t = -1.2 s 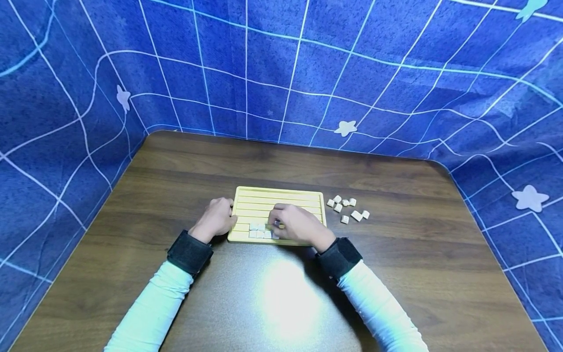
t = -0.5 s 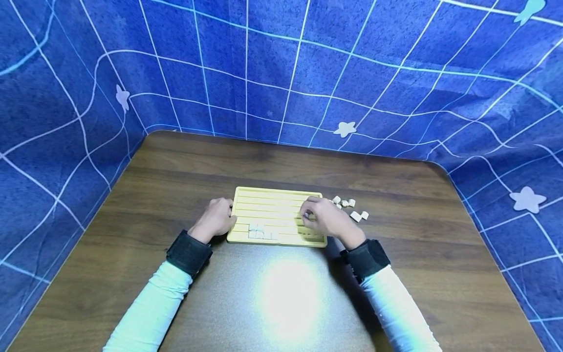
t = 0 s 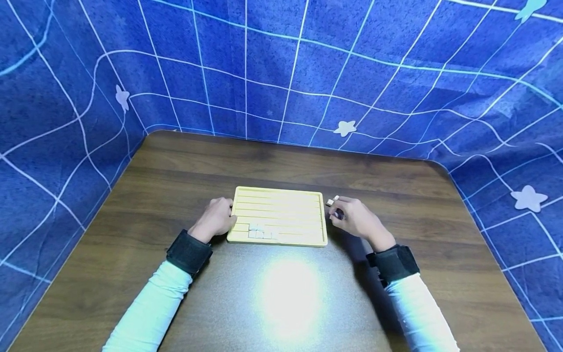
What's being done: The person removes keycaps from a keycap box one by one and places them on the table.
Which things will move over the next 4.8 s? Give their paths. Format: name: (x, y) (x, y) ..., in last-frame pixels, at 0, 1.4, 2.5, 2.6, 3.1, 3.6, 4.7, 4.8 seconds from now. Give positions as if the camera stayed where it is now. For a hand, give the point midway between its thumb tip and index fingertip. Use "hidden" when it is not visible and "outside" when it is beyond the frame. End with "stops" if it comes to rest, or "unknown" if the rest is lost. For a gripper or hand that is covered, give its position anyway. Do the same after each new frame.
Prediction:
small cream keycap: (333, 215) (354, 222) hidden hidden (354, 222) stops
right hand: (326, 215) (347, 222) (311, 213) (305, 214) (276, 228) (267, 235) stops

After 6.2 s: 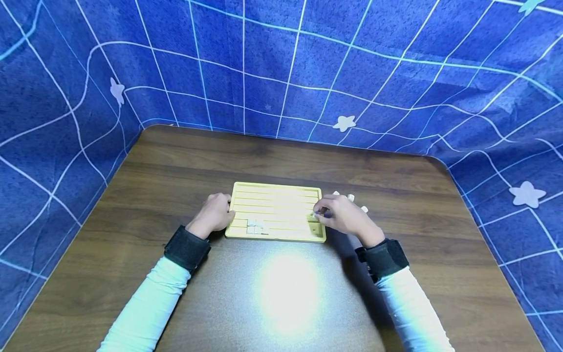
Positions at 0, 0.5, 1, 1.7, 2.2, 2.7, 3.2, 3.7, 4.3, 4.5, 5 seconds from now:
small cream keycap: (315, 215) (328, 212) stops
right hand: (309, 215) (321, 210) (324, 209) (325, 212) (325, 211) (310, 212) (279, 219) (260, 227) (257, 233) stops

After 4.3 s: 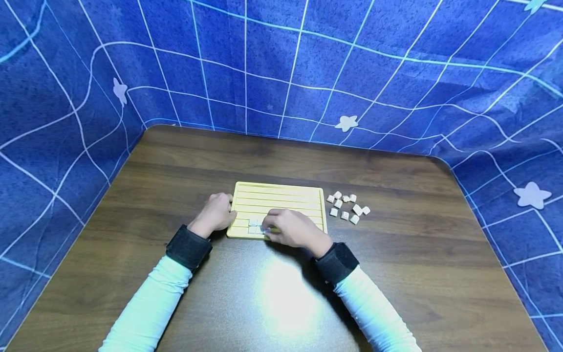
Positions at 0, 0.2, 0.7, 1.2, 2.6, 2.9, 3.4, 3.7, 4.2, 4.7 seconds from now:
small cream keycap: (266, 231) (266, 231) (265, 231) (266, 231) (308, 217) (322, 216) (337, 217) stops
right hand: (258, 233) (259, 233) (259, 233) (260, 233) (300, 218) (315, 217) (328, 219) stops

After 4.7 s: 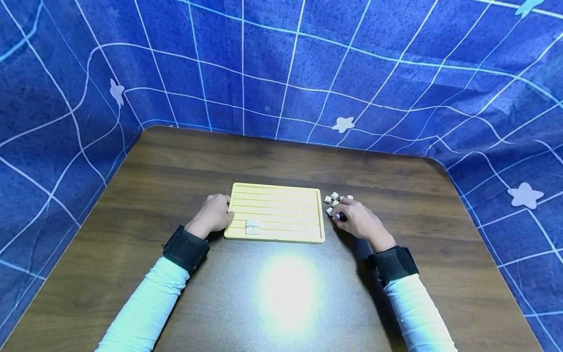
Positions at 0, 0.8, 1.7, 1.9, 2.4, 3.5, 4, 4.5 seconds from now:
small cream keycap: (250, 224) (250, 224) (250, 224) (250, 224) (249, 223) (250, 222) (253, 218) (282, 211)
right hand: (328, 219) (306, 219) (259, 227) (252, 226) (241, 224) (241, 226) (243, 221) (271, 213)

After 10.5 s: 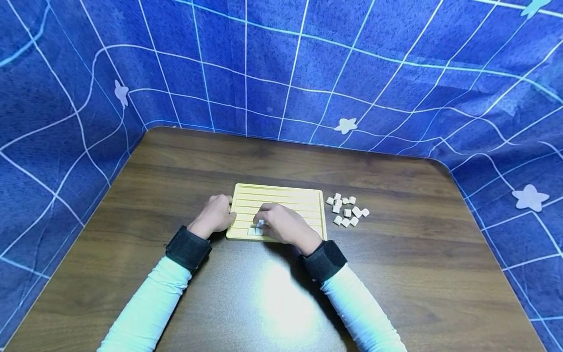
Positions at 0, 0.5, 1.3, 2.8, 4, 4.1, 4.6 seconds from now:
small cream keycap: (261, 223) (287, 214) (328, 218) (332, 224) stops
right hand: (252, 228) (279, 218) (318, 220) (325, 224) (276, 225) (271, 225) (254, 230)

